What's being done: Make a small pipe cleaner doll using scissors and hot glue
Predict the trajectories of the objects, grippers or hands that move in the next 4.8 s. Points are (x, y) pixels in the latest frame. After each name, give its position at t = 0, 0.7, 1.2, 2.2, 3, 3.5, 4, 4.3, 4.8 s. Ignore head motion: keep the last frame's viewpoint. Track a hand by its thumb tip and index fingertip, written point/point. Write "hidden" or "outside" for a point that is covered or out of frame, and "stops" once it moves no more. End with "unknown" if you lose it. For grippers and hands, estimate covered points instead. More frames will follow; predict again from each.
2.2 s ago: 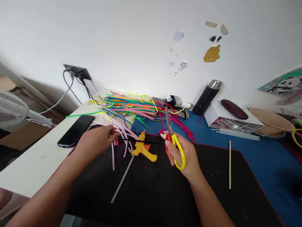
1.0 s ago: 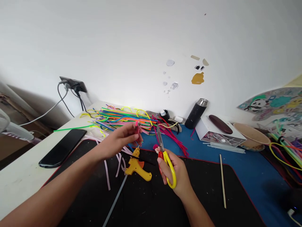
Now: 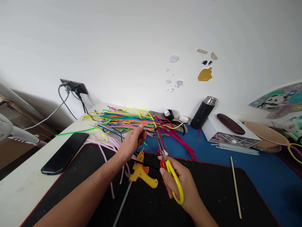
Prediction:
left hand: (144, 124)/(141, 141) (148, 128)/(143, 142) (148, 129)/(144, 143) (147, 126)/(145, 142) (147, 126)/(145, 141) (152, 134)/(147, 134) (152, 133)/(148, 133) (152, 132)/(148, 134) (151, 130)/(146, 133)
right hand: (156, 168)/(156, 159) (155, 170)/(153, 162) (154, 171)/(153, 164) stops

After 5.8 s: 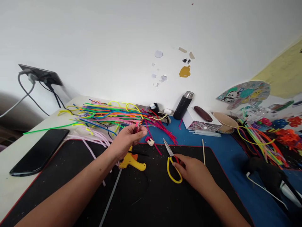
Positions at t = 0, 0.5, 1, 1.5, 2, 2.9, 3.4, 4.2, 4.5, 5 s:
red and yellow scissors: (173, 160) (173, 172) stops
pink lighter: (138, 127) (142, 136) (137, 135) (140, 137) (140, 137) (141, 138) (143, 143) (151, 153) (141, 141) (142, 134)
tiny black pipe cleaner piece: hidden (153, 143) (146, 141) (147, 144) (148, 144) (150, 143) hidden hidden hidden hidden
left hand: (150, 132)/(144, 132) (153, 141)/(147, 141) (148, 141)/(142, 143) (152, 144)/(144, 146) (150, 144)/(146, 146) (151, 143)/(146, 146) (145, 145)/(145, 148) (147, 156)/(152, 152) (137, 143)/(138, 140) (141, 135)/(142, 130)
right hand: (176, 162)/(173, 156) (157, 144)/(153, 145) (148, 142)/(146, 142) (150, 145)/(147, 146) (151, 145)/(149, 146) (153, 143)/(150, 144) (158, 138)/(158, 138) stops

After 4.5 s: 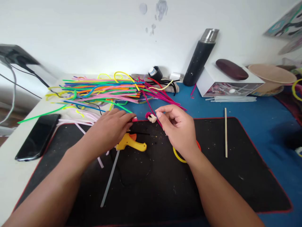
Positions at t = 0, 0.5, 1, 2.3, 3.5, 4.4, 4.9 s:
pink lighter: (134, 119) (139, 109) (136, 110) stops
yellow hot glue gun: (128, 141) (128, 141) (128, 141) (122, 153) (118, 152) (111, 144) (115, 153)
left hand: (132, 122)/(135, 118) (139, 111)/(140, 105) (139, 125)/(139, 125) (142, 128)/(142, 130) (145, 125)/(145, 128) (156, 141)/(159, 141) (155, 142)/(154, 144)
right hand: (158, 112)/(156, 113) (159, 112)/(158, 114) (157, 112)/(156, 115) (157, 113)/(156, 115) (151, 118)/(150, 121) (155, 115)/(153, 117) (154, 115)/(153, 115)

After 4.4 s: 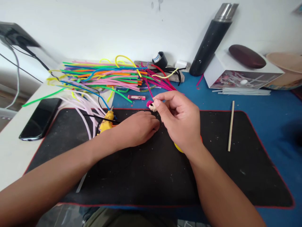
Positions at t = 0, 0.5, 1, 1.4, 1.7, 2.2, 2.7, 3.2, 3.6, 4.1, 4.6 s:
yellow hot glue gun: (107, 126) (78, 123) stops
tiny black pipe cleaner piece: hidden (153, 101) hidden hidden hidden hidden hidden hidden hidden (144, 108) (145, 106)
left hand: (156, 130)/(158, 131) (154, 131)/(154, 134) (141, 119)/(141, 121) (141, 114)/(142, 116) (140, 118)/(143, 120) (143, 119)/(145, 119) (145, 119)/(144, 119) (145, 118)/(144, 119) (141, 117)/(142, 118) (145, 119)/(142, 120) (146, 110)/(141, 113)
right hand: (155, 100)/(153, 102) (154, 101)/(154, 101) (151, 104)/(150, 107) (150, 106)/(148, 108) (150, 106)/(148, 108) (149, 106)/(147, 109) (149, 107)/(147, 109) (148, 109)/(146, 111) (149, 108)/(146, 110) (147, 110)/(145, 112) (150, 106)/(149, 109)

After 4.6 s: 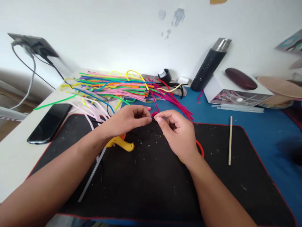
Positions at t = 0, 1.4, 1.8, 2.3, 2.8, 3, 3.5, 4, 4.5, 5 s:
tiny black pipe cleaner piece: (154, 118) (159, 115) (161, 114) (161, 114) (161, 114) (162, 114) (161, 115) (161, 116) (161, 117) (158, 117)
left hand: (154, 121)/(149, 123) (159, 116)/(156, 120) (160, 117)/(156, 117) (160, 118)/(157, 119) (155, 118)/(159, 116) (155, 120)/(161, 115) (155, 125)/(167, 117) (159, 121)/(163, 116) (158, 121)/(164, 115) (157, 120)/(161, 119)
right hand: (159, 118)/(157, 120) (161, 115)/(161, 118) (162, 112)/(161, 117) (162, 113)/(160, 119) (162, 113)/(161, 118) (163, 112)/(162, 118) (164, 110)/(163, 117) (162, 111)/(162, 118) (163, 112)/(162, 118) (160, 114)/(160, 120)

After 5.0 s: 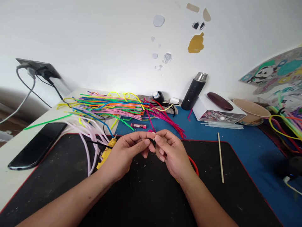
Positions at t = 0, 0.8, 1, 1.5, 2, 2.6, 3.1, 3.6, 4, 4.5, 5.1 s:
tiny black pipe cleaner piece: (154, 137) (149, 137) (149, 138) (150, 139) (155, 136) (137, 153) (134, 155) (132, 156) hidden hidden hidden
left hand: (153, 140)/(156, 139) (149, 136)/(146, 139) (150, 137)/(147, 139) (153, 139)/(150, 142) (153, 139)/(155, 135) (130, 122)/(151, 124) (127, 120)/(150, 126) (128, 120)/(148, 126) (129, 121)/(149, 128) (129, 121)/(150, 130) (131, 123)/(151, 131)
right hand: (155, 135)/(156, 139) (152, 137)/(154, 140) (153, 139)/(154, 141) (154, 140)/(152, 141) (157, 136)/(156, 138) (141, 153)/(139, 156) (138, 155)/(135, 157) (140, 153)/(135, 153) (137, 157)/(132, 159) (138, 155)/(135, 159) (139, 156)/(137, 159)

